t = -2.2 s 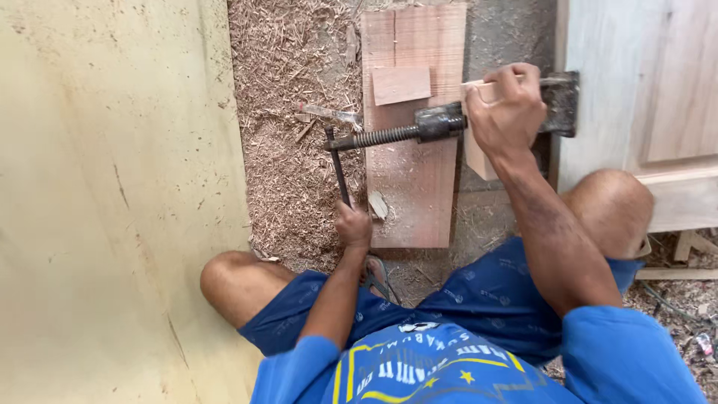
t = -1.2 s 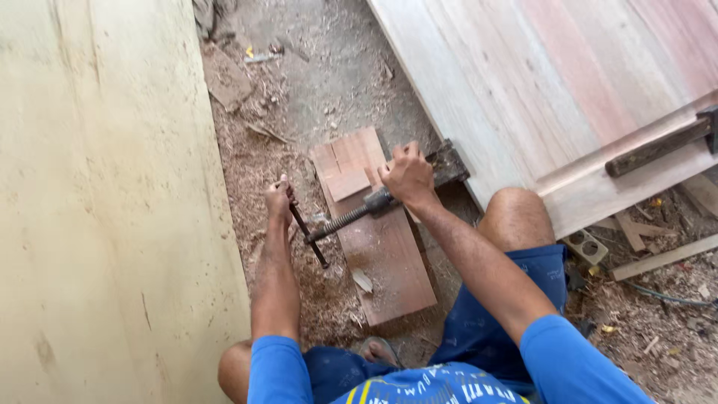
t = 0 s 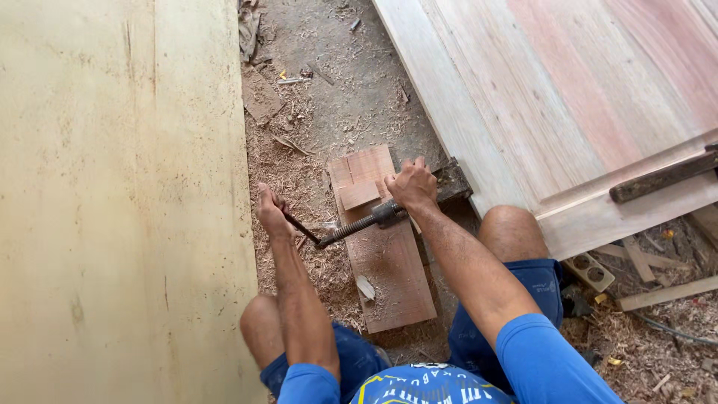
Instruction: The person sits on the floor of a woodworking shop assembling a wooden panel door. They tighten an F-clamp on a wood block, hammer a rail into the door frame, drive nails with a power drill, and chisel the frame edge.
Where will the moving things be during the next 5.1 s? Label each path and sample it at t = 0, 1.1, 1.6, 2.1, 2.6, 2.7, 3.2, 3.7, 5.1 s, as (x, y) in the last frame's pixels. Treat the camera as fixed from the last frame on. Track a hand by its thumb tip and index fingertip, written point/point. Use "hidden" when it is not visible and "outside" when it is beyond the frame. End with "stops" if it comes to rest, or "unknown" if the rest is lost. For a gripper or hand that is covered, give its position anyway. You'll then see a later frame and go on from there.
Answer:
black metal screw clamp with sliding handle: (359, 224) (357, 225) (354, 235) (351, 248) (370, 257) (376, 255) (367, 232) (354, 244) (350, 241)
rectangular wood block: (395, 198) (417, 208) (396, 203) (390, 203) (416, 215) (417, 213) (417, 210) (404, 213) (403, 211)
left hand: (259, 181)/(271, 198) (298, 276)/(316, 283) (316, 300)/(306, 305) (308, 299)/(294, 315) (349, 306)/(350, 316) (356, 301)/(358, 309) (330, 247)/(325, 258) (283, 163)/(291, 177) (234, 219)/(245, 230)
right hand: (386, 174)/(406, 169) (396, 174)/(412, 168) (379, 182)/(404, 175) (380, 185)/(396, 186) (401, 190)/(409, 189) (407, 189)/(414, 187) (402, 180)/(415, 175) (388, 188)/(406, 184) (387, 188)/(398, 185)

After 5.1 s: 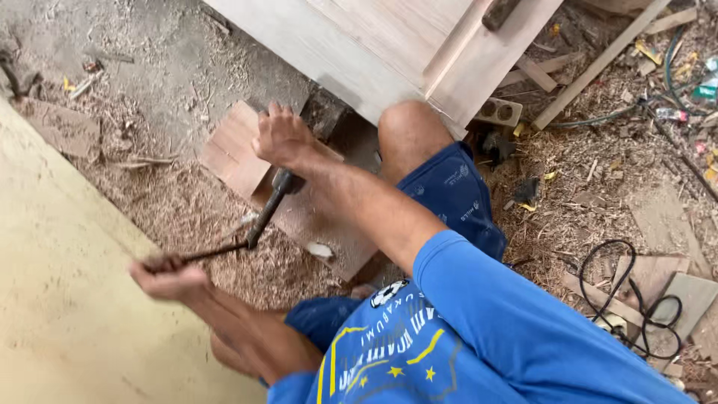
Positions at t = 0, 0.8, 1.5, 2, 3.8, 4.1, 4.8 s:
black metal screw clamp with sliding handle: (269, 208) (281, 216) stops
rectangular wood block: (294, 149) (284, 154) (315, 151) stops
orange corded power drill: hidden hidden hidden (666, 371) outside (678, 194) (544, 199)
left hand: (133, 272)/(154, 273) (232, 226)/(215, 220) (300, 132)/(296, 110) (277, 120)/(245, 103) (630, 218)/(648, 199) (665, 174)/(662, 172) (498, 152)/(528, 166)
right hand: (262, 137)/(272, 126) (239, 142)/(247, 117) (454, 57)/(449, 36) (453, 73)/(450, 46) (673, 370)/outside (690, 238)/outside (556, 244)/(580, 185)

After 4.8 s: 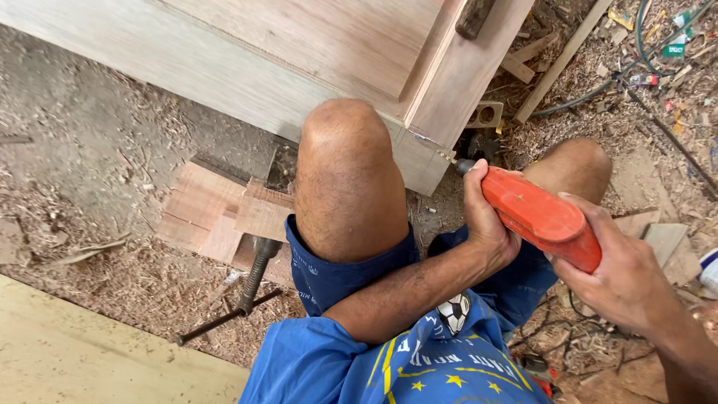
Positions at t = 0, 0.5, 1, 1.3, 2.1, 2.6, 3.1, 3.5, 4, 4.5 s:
orange corded power drill: (533, 211) (531, 201) (507, 183) (463, 176) (457, 152) (480, 165) (524, 139) (515, 141) (504, 144) (498, 132)
left hand: (476, 163)/(510, 174) (473, 155)/(502, 164) (465, 153)/(425, 143) (484, 161)/(496, 143) (479, 134)/(484, 122) (486, 154)/(486, 132) (553, 136)/(539, 114) (552, 143)/(525, 114) (541, 144)/(516, 119) (515, 128)/(496, 105)
right hand: (554, 263)/(571, 197) (551, 246)/(565, 184) (519, 224)/(529, 154) (496, 196)/(487, 154) (490, 171)/(481, 122) (504, 188)/(492, 142) (548, 164)/(548, 127) (564, 169)/(551, 115) (548, 173)/(527, 119) (529, 150)/(504, 103)

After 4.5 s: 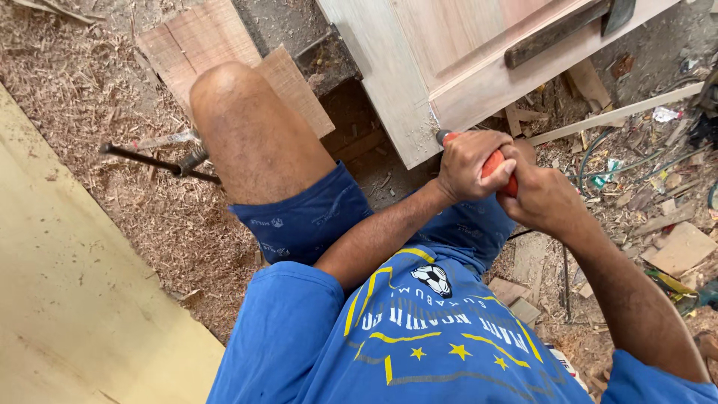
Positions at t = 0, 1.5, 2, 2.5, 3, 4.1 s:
orange corded power drill: (491, 164) (522, 144) (510, 132) (500, 138) (484, 127) (524, 151)
left hand: (510, 163)/(506, 142) (549, 136)/(543, 126) (538, 125)/(532, 113) (528, 136)/(521, 120) (503, 122)/(496, 107) (555, 153)/(547, 137)
right hand: (501, 190)/(505, 147) (527, 177)/(545, 139) (519, 167)/(532, 123) (512, 175)/(522, 129) (497, 159)/(502, 115) (532, 192)/(549, 156)

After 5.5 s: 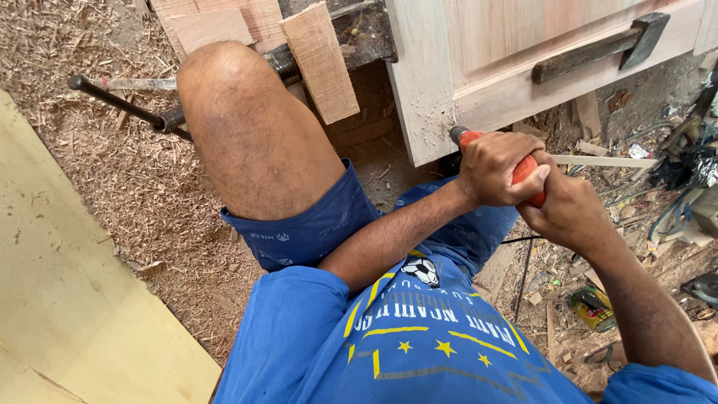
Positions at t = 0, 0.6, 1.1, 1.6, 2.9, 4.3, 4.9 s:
orange corded power drill: (517, 166) (489, 141) (490, 159) (669, 168) outside outside outside
left hand: (544, 169)/(537, 149) (504, 134)/(504, 124) (508, 134)/(509, 127) (653, 138)/(660, 63) (467, 117)/(507, 47) stops
right hand: (519, 200)/(535, 161) (483, 164)/(496, 129) (482, 173)/(495, 133) (643, 207)/(699, 165) outside outside outside

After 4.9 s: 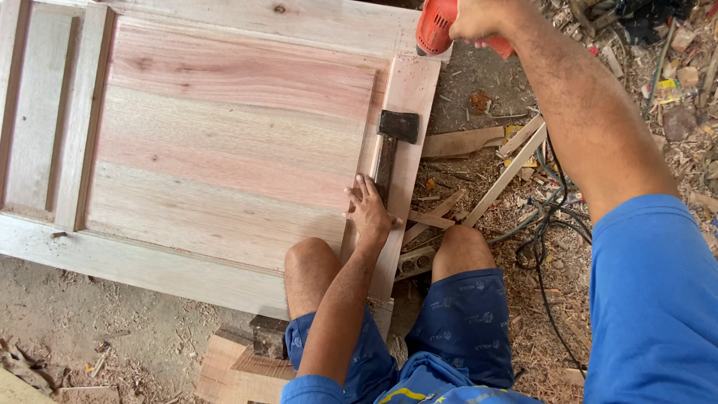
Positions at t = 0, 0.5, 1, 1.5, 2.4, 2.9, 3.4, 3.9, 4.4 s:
orange corded power drill: (439, 25) (439, 16) (469, 2) (456, 12) (458, 6) (462, 12) (451, 18) (444, 23) (431, 38)
left hand: (402, 225)/(364, 176) (403, 226)/(365, 176) (407, 244)/(372, 197) (408, 249)/(374, 203) outside outside outside/(456, 4) outside (404, 101)/(356, 76)
right hand: (448, 34)/(458, 31) (447, 35)/(454, 3) (488, 24)/outside (472, 36)/outside (466, 48)/outside (468, 50)/(479, 2) (463, 52)/(465, 9) (469, 58)/(461, 21) (442, 57)/(448, 23)

